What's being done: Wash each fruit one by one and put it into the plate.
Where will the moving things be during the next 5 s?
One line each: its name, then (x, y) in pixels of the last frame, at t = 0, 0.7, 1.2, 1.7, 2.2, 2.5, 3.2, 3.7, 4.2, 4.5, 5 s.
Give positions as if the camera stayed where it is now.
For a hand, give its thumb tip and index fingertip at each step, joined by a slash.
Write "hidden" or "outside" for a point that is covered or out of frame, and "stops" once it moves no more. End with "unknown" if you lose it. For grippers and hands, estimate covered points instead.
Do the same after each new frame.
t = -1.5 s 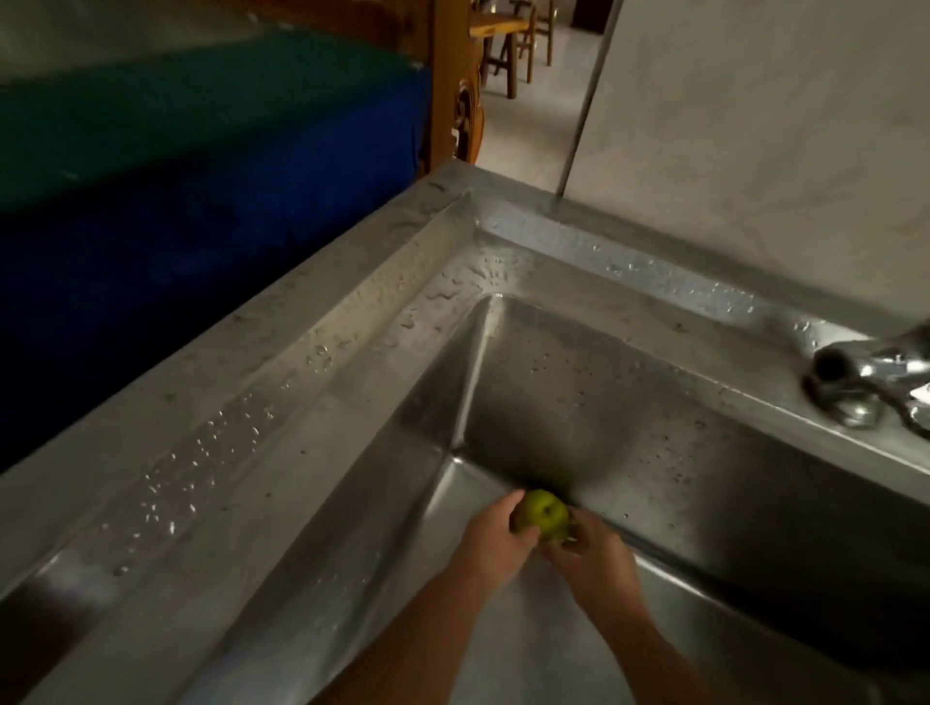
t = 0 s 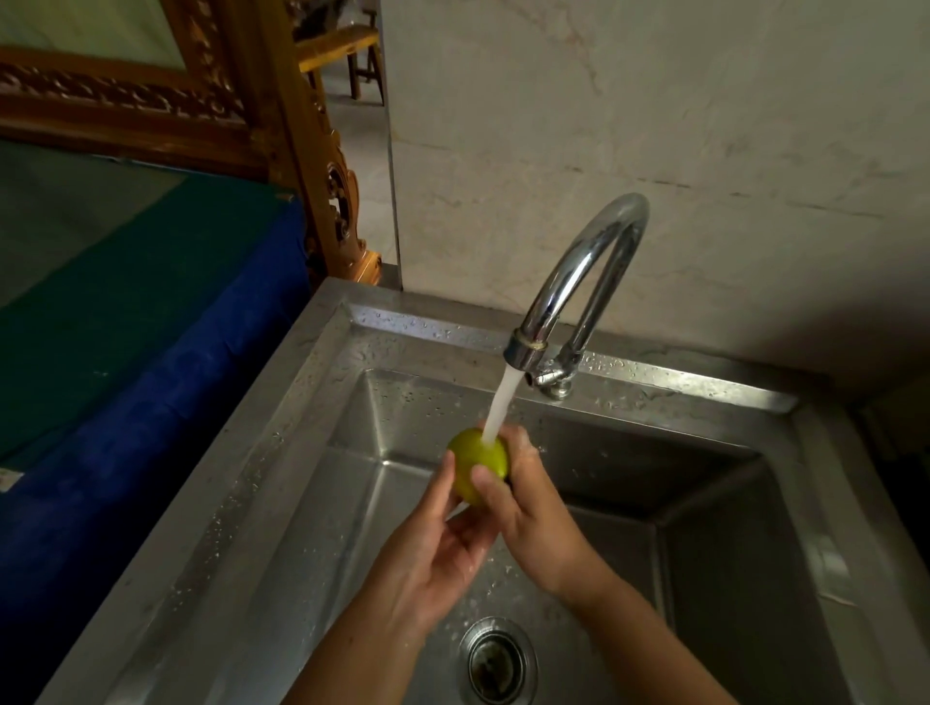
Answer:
green pear: (477, 464) (477, 463) (473, 462) (462, 451) (475, 458) (478, 464) (521, 514) outside hidden hidden hidden
left hand: (452, 454)/(496, 469) (468, 448)/(486, 444) (454, 451)/(488, 445) (452, 445)/(464, 425) (461, 444)/(473, 444) (464, 450)/(470, 455) (544, 537)/(527, 485) outside unknown
right hand: (468, 468)/(463, 432) (470, 473)/(467, 423) (480, 454)/(476, 412) (481, 444)/(484, 398) (533, 435)/(542, 378) (556, 419)/(552, 350) (571, 561)/(559, 498) unknown

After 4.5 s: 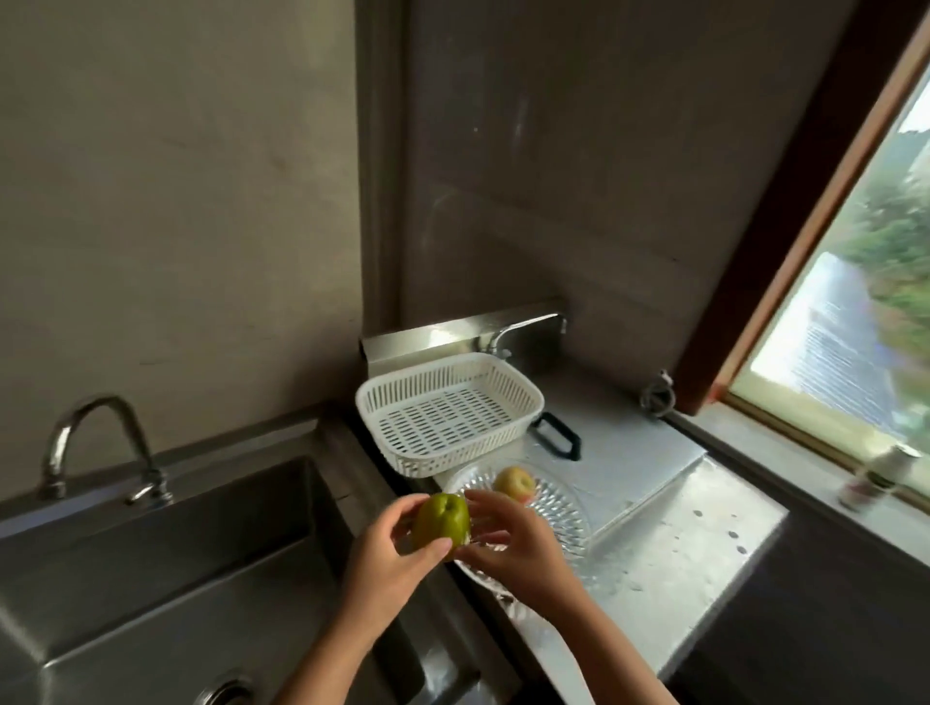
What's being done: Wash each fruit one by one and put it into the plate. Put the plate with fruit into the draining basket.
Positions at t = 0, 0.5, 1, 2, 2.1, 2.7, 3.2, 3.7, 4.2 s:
green pear: (440, 525) (549, 522) (537, 537) (542, 542) (542, 542) (563, 527) (537, 429) (486, 407) (474, 413)
clear glass plate: (520, 523) (520, 523) (520, 523) (524, 530) (522, 532) (547, 517) (525, 423) (475, 401) (465, 407)
left hand: (451, 545)/(436, 499) (568, 532)/(542, 500) (560, 546)/(532, 518) (455, 539)/(432, 538) (465, 552)/(446, 548) (492, 546)/(473, 524) (460, 445)/(453, 425) (420, 418)/(410, 405) (415, 424)/(405, 415)
right hand: (454, 552)/(460, 497) (572, 534)/(569, 500) (568, 539)/(550, 509) (572, 491)/(558, 481) (569, 488)/(556, 480) (601, 484)/(582, 458) (585, 402)/(566, 379) (530, 380)/(515, 369) (513, 386)/(501, 375)

